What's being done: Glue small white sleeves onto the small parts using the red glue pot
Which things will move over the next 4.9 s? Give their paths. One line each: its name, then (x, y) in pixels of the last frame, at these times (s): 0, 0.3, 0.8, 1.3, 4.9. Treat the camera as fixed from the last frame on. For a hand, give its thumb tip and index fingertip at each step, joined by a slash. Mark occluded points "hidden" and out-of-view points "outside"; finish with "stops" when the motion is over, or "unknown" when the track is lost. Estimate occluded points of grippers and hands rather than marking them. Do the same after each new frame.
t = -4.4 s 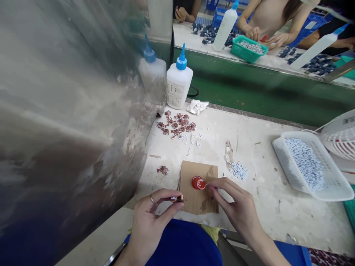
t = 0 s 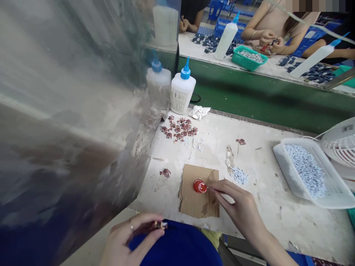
small dark red part: (159, 225) (159, 214) (184, 209) (204, 217) hidden
small white sleeve: (209, 187) (208, 187) (215, 192) (210, 216) hidden
left hand: (162, 227)/(161, 223) (167, 215)/(164, 216) (180, 209)/(185, 207) (197, 219)/(209, 211) (180, 236)/(187, 233)
right hand: (214, 190)/(208, 191) (214, 190)/(207, 192) (219, 193)/(216, 197) (219, 225)/(212, 224) (242, 193)/(238, 193)

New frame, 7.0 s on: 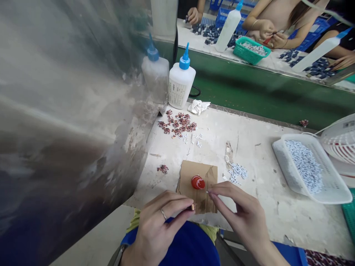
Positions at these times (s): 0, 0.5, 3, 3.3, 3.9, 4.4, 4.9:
small dark red part: (192, 208) (199, 211) (241, 140) stops
small dark red part: hidden hidden hidden hidden (187, 213) (184, 207) (195, 207)
small white sleeve: (207, 192) (205, 211) hidden hidden hidden hidden hidden
small white sleeve: hidden hidden (239, 187) (241, 186) (211, 186) (205, 184) (207, 206)
left hand: (189, 207)/(194, 206) (200, 212)/(204, 208) unknown
right hand: (213, 194)/(208, 197) (211, 212)/(206, 213) (243, 191)/(241, 189) (244, 190)/(241, 189) (218, 188)/(211, 189) (212, 186)/(206, 188) (213, 208)/(208, 208)

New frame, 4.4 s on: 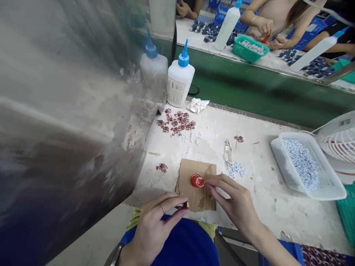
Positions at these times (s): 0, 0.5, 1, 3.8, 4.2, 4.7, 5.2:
small dark red part: (184, 205) (194, 205) (195, 205) hidden hidden hidden hidden
small dark red part: hidden hidden hidden (168, 219) (175, 194) (175, 192) (182, 197)
small white sleeve: (204, 182) (206, 204) (200, 206) hidden hidden hidden hidden
left hand: (186, 207)/(189, 203) (193, 207)/(198, 203) (196, 208)/(200, 205) (167, 219)/(165, 221) (174, 197)/(175, 193) (176, 194)/(179, 190) (183, 197)/(187, 192)
right hand: (211, 184)/(205, 186) (212, 206)/(207, 206) (207, 210)/(199, 208) (239, 188)/(235, 188) (241, 192)/(238, 190) (236, 191)/(234, 190) (239, 190)/(235, 189)

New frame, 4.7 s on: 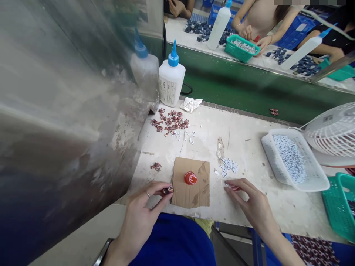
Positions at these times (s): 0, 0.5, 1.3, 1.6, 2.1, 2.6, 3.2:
small dark red part: (168, 190) (174, 194) (176, 196) (175, 199) (163, 201) (172, 193) (191, 206)
small white sleeve: (226, 185) (227, 183) (216, 196) (201, 182) (198, 179) (198, 180) (202, 204)
left hand: (169, 192)/(171, 188) (176, 194)/(179, 190) (176, 198)/(182, 190) (176, 199)/(181, 192) (170, 196)/(175, 194) (169, 196)/(177, 186) (190, 209)/(195, 203)
right hand: (228, 187)/(227, 186) (231, 186)/(228, 185) (213, 193)/(210, 199) (205, 185)/(202, 185) (204, 182)/(200, 184) (204, 182)/(200, 183) (207, 205)/(203, 208)

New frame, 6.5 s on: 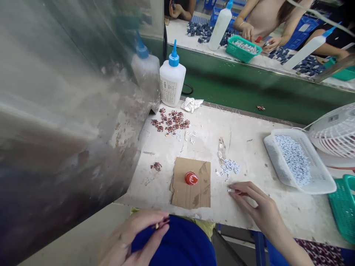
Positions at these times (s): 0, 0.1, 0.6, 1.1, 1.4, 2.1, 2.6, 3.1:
small dark red part: (161, 223) (165, 212) (180, 206) (172, 199) (173, 194) (190, 208) (194, 209) (195, 206)
small white sleeve: (229, 190) (228, 190) (218, 185) (197, 179) (198, 179) (205, 205) (198, 208) hidden
left hand: (163, 219)/(163, 217) (165, 212)/(166, 210) (178, 207)/(182, 199) (170, 200)/(177, 193) (172, 200)/(178, 197) (188, 209)/(198, 200) (191, 213)/(198, 205) (193, 210)/(199, 206)
right hand: (234, 193)/(229, 190) (235, 193)/(229, 190) (221, 187)/(219, 188) (205, 183)/(199, 184) (205, 183)/(199, 183) (209, 206)/(205, 208) (204, 211)/(197, 211) (214, 223)/(198, 206)

